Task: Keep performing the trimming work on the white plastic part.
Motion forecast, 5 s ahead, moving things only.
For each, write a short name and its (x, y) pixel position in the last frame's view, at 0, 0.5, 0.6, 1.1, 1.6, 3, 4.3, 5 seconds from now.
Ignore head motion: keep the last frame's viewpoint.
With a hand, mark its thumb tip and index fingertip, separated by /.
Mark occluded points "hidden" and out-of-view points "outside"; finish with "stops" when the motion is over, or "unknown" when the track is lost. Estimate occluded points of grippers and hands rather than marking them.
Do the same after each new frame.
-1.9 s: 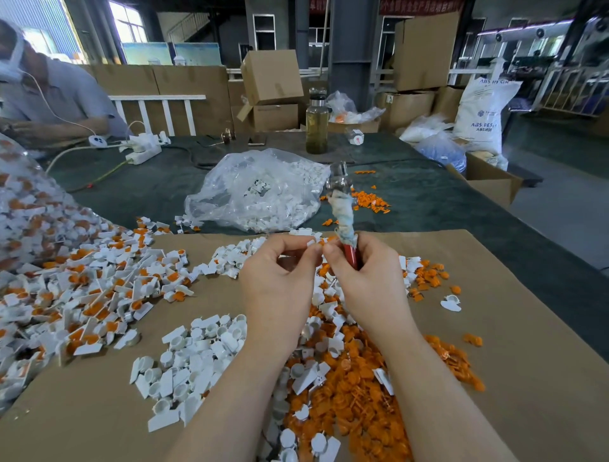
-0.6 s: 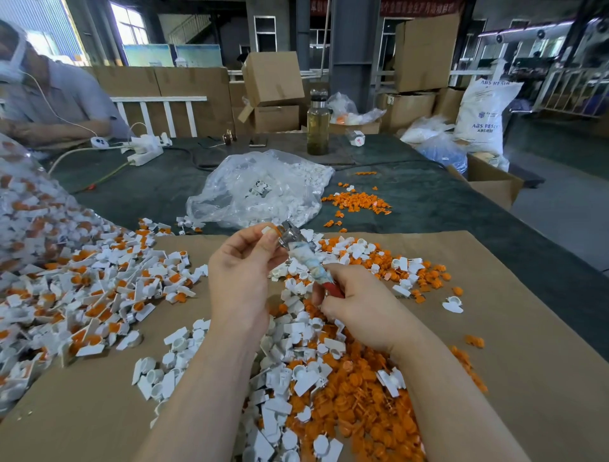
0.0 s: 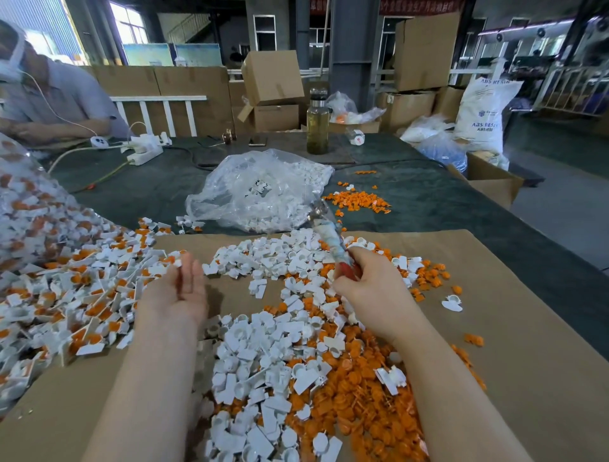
red-handled pliers wrapped in tape: (334, 243) (346, 234) (345, 234) (338, 237) (327, 236) (327, 235) (344, 223) (342, 223)
small white plastic part with orange insert: hidden hidden hidden hidden (312, 273) (293, 281) (313, 248) (318, 249)
left hand: (173, 264)/(181, 258) (217, 250)/(215, 247) (261, 266)/(259, 266) (294, 284)/(295, 289) (310, 268)/(320, 264) (294, 294)/(295, 280) (321, 255)/(313, 254) (324, 250)/(320, 249)
right hand: (334, 274)/(340, 281) (344, 268)/(347, 274) (344, 269)/(347, 275) (334, 269)/(336, 276) (317, 261)/(322, 271) (320, 262)/(330, 273) (329, 246)/(336, 244) (327, 249)/(333, 241)

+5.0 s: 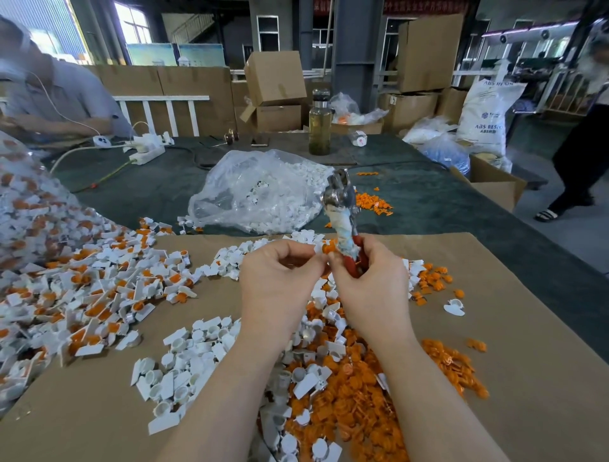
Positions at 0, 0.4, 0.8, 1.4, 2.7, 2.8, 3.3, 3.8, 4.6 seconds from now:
red-handled pliers wrapped in tape: (344, 226) (340, 227) (334, 244) (323, 264) (339, 246) (339, 246) (331, 250) (326, 246) (331, 236)
small white plastic part with orange insert: (320, 251) (320, 251) (303, 249) (284, 238) hidden hidden hidden hidden hidden
small white plastic part with orange insert: hidden hidden hidden hidden hidden hidden hidden (312, 272) (298, 266)
left hand: (325, 253)/(321, 252) (327, 254)/(325, 254) (304, 248)/(299, 254) (288, 240)/(286, 242) (217, 249)/(217, 250) (264, 271)/(263, 272) (275, 299)/(272, 309) (310, 271)/(312, 269) (303, 267)/(295, 269)
right hand: (328, 252)/(335, 244) (327, 253)/(332, 250) (326, 288)/(330, 283) (326, 315)/(314, 300) (341, 280)/(343, 285) (341, 280)/(345, 286) (331, 279)/(340, 288) (314, 270)/(319, 281) (319, 263)/(334, 277)

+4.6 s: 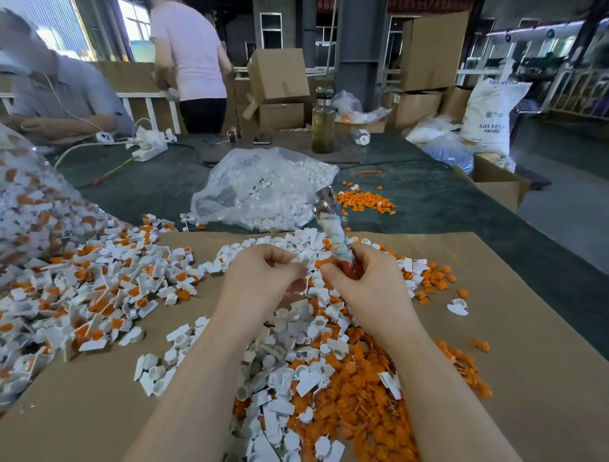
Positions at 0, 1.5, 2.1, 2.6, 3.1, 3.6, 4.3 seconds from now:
red-handled pliers wrapped in tape: (335, 234) (339, 235) (329, 260) (324, 263) (345, 248) (352, 244) (340, 297)
small white plastic part with orange insert: (302, 264) (310, 250) (290, 234) (287, 236) (179, 254) hidden hidden
left hand: (306, 265)/(298, 267) (313, 247)/(308, 247) (292, 238)/(290, 235) (290, 240)/(288, 238) (170, 260)/(175, 256) (295, 269)/(289, 264) (309, 317)/(305, 305)
right hand: (323, 261)/(337, 275) (329, 272)/(327, 269) (329, 310)/(316, 296) (335, 303)/(318, 304) (342, 281)/(342, 285) (348, 275)/(346, 281) (344, 331)/(356, 321)

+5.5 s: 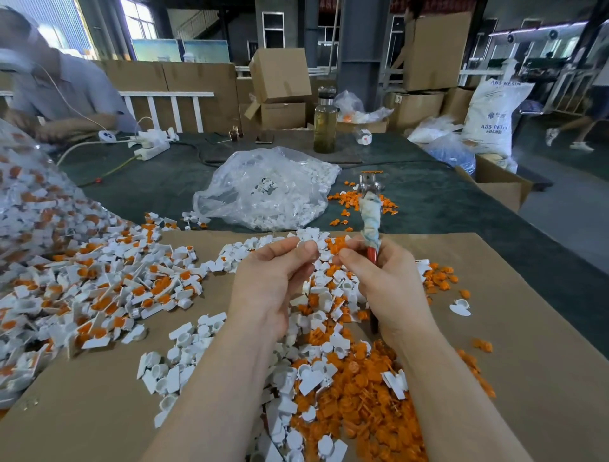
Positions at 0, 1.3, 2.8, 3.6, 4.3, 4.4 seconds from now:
red-handled pliers wrapped in tape: (371, 224) (367, 222) (345, 261) (330, 263) (344, 277) (341, 281)
small white plastic part with orange insert: (306, 243) (335, 240) (303, 234) (285, 237) hidden hidden
left hand: (317, 245)/(303, 239) (339, 245)/(336, 237) (306, 239)/(301, 230) (290, 241)/(285, 236) (134, 271)/(148, 262) (124, 267)/(148, 257)
right hand: (340, 245)/(343, 245) (343, 241)/(351, 244) (341, 308)/(328, 292) (334, 300)/(326, 298) (348, 303)/(358, 304) (344, 303)/(357, 303)

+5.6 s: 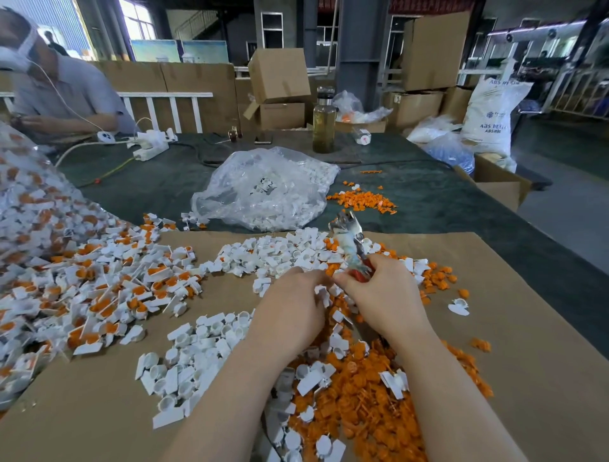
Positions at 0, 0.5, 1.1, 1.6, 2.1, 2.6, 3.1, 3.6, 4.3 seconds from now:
red-handled pliers wrapped in tape: (352, 249) (350, 242) (353, 231) (356, 229) (361, 229) (352, 229) (352, 228) (351, 229) (352, 242)
small white plastic part with orange insert: hidden (322, 269) (311, 247) (322, 248) (329, 252) (323, 251) (330, 250) (330, 251) (305, 239)
left hand: (321, 283)/(335, 275) (326, 279)/(325, 267) (316, 242)/(311, 250) (315, 251)/(319, 242) (329, 252)/(330, 245) (326, 258)/(320, 251) (336, 250)/(337, 250) (329, 251)/(336, 250) (308, 242)/(305, 239)
right hand: (335, 269)/(353, 280) (334, 266)/(335, 262) (329, 252)/(336, 247) (334, 253)/(339, 250) (337, 251)/(342, 251) (332, 251)/(343, 248) (335, 256)/(345, 246) (335, 253)/(341, 245) (340, 282)/(333, 267)

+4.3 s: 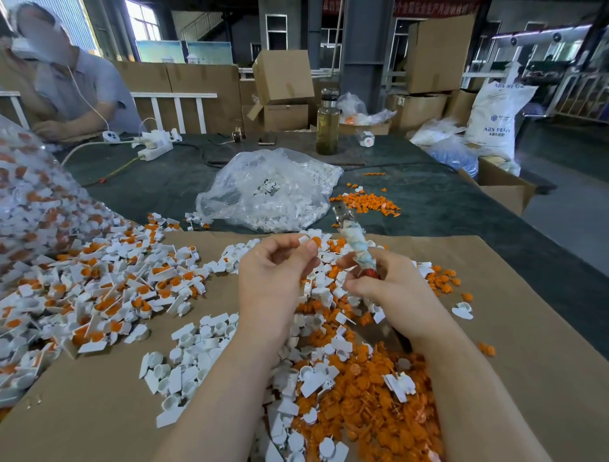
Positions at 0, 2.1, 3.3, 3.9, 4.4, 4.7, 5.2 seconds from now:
red-handled pliers wrapped in tape: (357, 244) (355, 283) (362, 242) (365, 235) (366, 233) (368, 234) (362, 234)
small white plastic part: hidden hidden (306, 259) (307, 251) (318, 251) (325, 250) (331, 252)
left hand: (313, 244)/(310, 240) (185, 237)/(193, 229) (301, 261)/(315, 250) (313, 247)/(315, 249) (324, 256)/(319, 246) (329, 258)/(325, 253) (333, 252)/(331, 251)
right hand: (344, 283)/(337, 269) (364, 305)/(370, 304) (346, 265)/(351, 266) (342, 253)/(350, 253) stops

